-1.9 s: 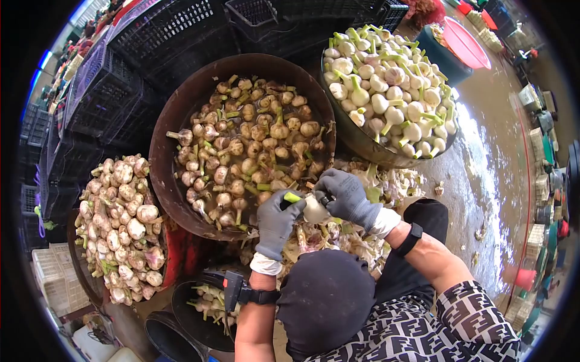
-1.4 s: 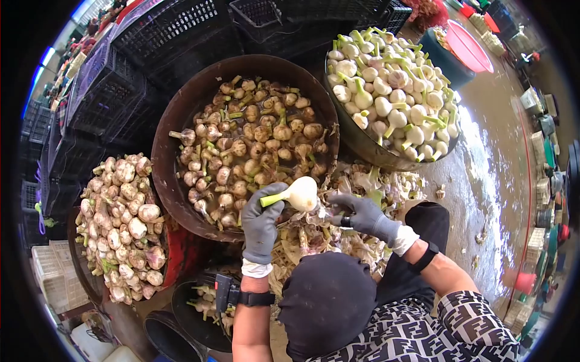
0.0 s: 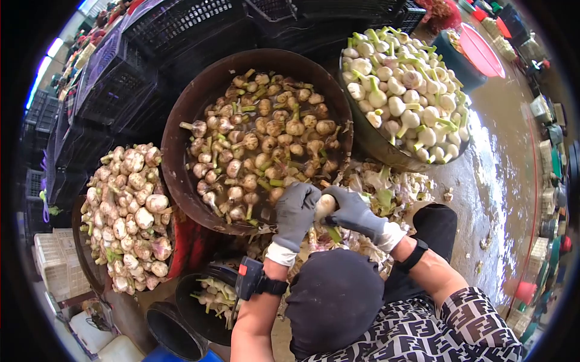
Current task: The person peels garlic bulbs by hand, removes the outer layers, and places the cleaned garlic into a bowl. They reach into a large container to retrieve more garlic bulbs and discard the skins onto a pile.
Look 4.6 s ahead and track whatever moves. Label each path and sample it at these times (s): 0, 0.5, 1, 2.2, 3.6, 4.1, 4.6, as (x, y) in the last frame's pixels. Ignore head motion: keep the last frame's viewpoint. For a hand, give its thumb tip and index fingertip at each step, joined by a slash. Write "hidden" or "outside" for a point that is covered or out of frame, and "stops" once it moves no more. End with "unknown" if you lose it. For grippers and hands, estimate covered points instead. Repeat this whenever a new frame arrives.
garlic bulb with green stem: hidden hidden (276, 171) (291, 205) (288, 212) (310, 202) (315, 210)
left hand: (319, 193)/(314, 192) (264, 198)/(253, 196) (274, 174)/(273, 164) (272, 199)/(289, 196) (277, 223)/(279, 215) (293, 219)/(293, 207) (279, 192)/(277, 187)
right hand: (323, 217)/(324, 195) (394, 140)/(374, 136) (306, 189)/(299, 192) (305, 202)/(303, 194) (346, 187)/(343, 177) (310, 214)/(305, 193) (320, 219)/(310, 202)

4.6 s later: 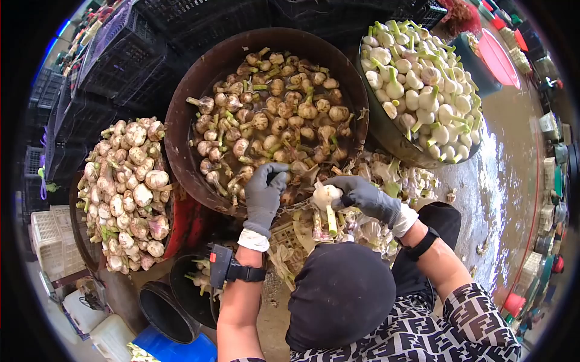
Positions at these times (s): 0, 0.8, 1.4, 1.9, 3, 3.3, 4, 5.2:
garlic bulb with green stem: (326, 196) (413, 94) hidden hidden hidden hidden hidden hidden
garlic bulb with green stem: hidden hidden (257, 188) (308, 188) (297, 186) (288, 179) (322, 182) (317, 180)
left hand: (289, 174)/(287, 169) (269, 184)/(278, 175) (261, 201)/(256, 185) (324, 206)/(302, 163) (272, 178)/(298, 173) (271, 180)/(290, 172) (312, 189)/(308, 174) (318, 198)/(307, 178)
right hand: (331, 207)/(321, 188) (422, 123)/(400, 109) (336, 176)/(330, 173) (317, 173)/(320, 180) (338, 170)/(333, 168) (338, 174)/(353, 149) (330, 181)/(327, 168) (330, 181)/(326, 170)

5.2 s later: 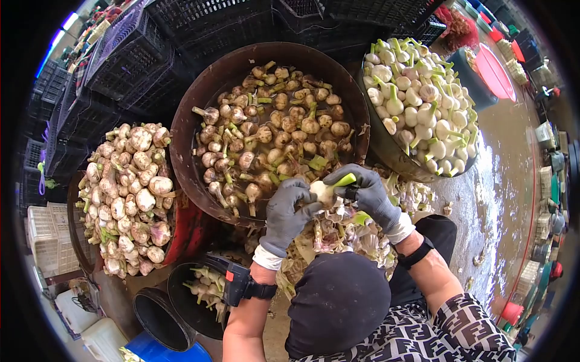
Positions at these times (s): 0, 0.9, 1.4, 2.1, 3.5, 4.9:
garlic bulb with green stem: (323, 192) (322, 189) (337, 175) hidden hidden hidden
garlic bulb with green stem: hidden hidden hidden (251, 187) (305, 193) (316, 193)
left hand: (323, 209)/(312, 189) (315, 210)/(308, 206) (320, 237)/(318, 231) (258, 191)/(249, 183) (299, 194)/(301, 186) (311, 195)/(305, 183)
right hand: (335, 192)/(331, 182) (329, 179)/(335, 174) (350, 158)/(353, 163) (439, 114)/(420, 108) (321, 188)/(320, 190) (328, 193)/(328, 181)

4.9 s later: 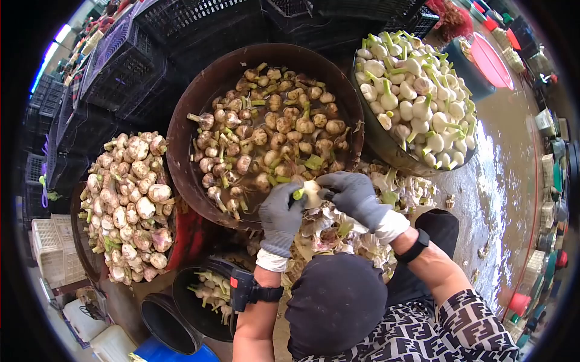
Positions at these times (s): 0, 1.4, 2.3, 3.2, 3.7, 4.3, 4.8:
garlic bulb with green stem: hidden hidden (266, 174) (305, 198) (302, 191) (317, 195) (312, 198)
left hand: (304, 196)/(298, 185) (297, 195)/(298, 194) (269, 182)/(268, 164) (319, 207)/(295, 180) (286, 186)/(301, 189) (307, 184)/(296, 183) (297, 195)/(295, 184)
right hand: (322, 193)/(322, 181) (338, 195)/(330, 183) (348, 180)/(332, 181) (318, 183)/(321, 192) (322, 197)/(320, 191) (347, 193)/(345, 188) (374, 208)/(378, 194)

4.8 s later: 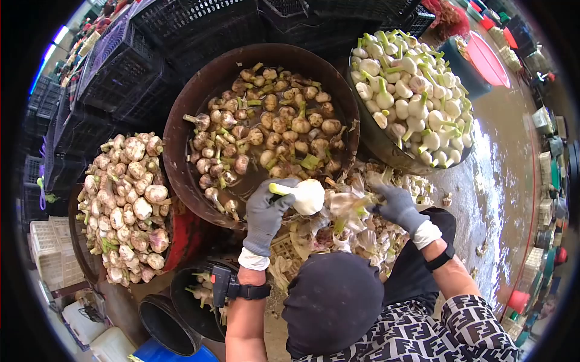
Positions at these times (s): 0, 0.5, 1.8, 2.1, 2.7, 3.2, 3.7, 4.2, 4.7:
garlic bulb with green stem: (307, 196) (330, 200) hidden hidden hidden hidden hidden hidden hidden
garlic bulb with green stem: hidden hidden (273, 172) (305, 198) (297, 193) (303, 191) (302, 195) stops
left hand: (292, 194)/(291, 182) (320, 205)/(321, 192) (280, 177)/(270, 160) (320, 211)/(297, 182) (278, 186)/(295, 183) (288, 181)/(296, 178) (316, 187)/(313, 195) (283, 199)/(279, 181) (311, 204)/(298, 179)
right hand: (370, 206)/(374, 192) (351, 188)/(356, 184) (317, 189)/(309, 194) (315, 182)/(315, 191) (315, 193)/(314, 185) (329, 195)/(324, 193) (341, 206)/(335, 201) (368, 203)/(371, 201) (320, 182)/(320, 189)

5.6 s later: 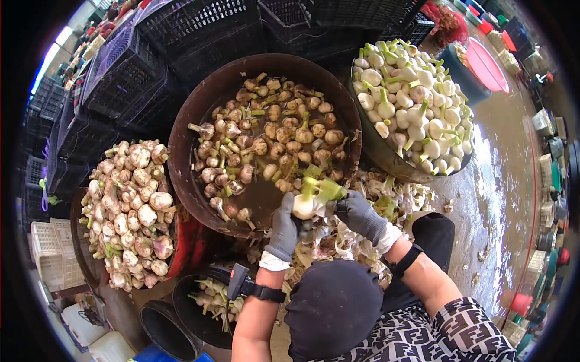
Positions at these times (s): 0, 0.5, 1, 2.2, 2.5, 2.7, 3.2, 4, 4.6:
garlic bulb with green stem: (305, 207) (305, 207) (305, 207) (305, 207) (295, 204) (290, 197) (318, 196) (372, 150) hidden
garlic bulb with green stem: (305, 205) (313, 209) (310, 206) (416, 114) stops
left hand: (289, 193)/(311, 203) (307, 205)/(304, 198) (291, 217)/(294, 200) (300, 202)/(298, 200) (289, 208)/(284, 206) (283, 202)/(280, 200) (305, 201)/(306, 202) (331, 216)/(337, 212) (267, 215)/(256, 207)
right hand: (325, 206)/(323, 201) (336, 209)/(336, 208) (386, 220)/(390, 204) (404, 151)/(384, 145) (354, 192)/(347, 189) (338, 198)/(334, 193) (320, 196)/(314, 196) (386, 147)/(371, 140) (456, 109)/(452, 105)

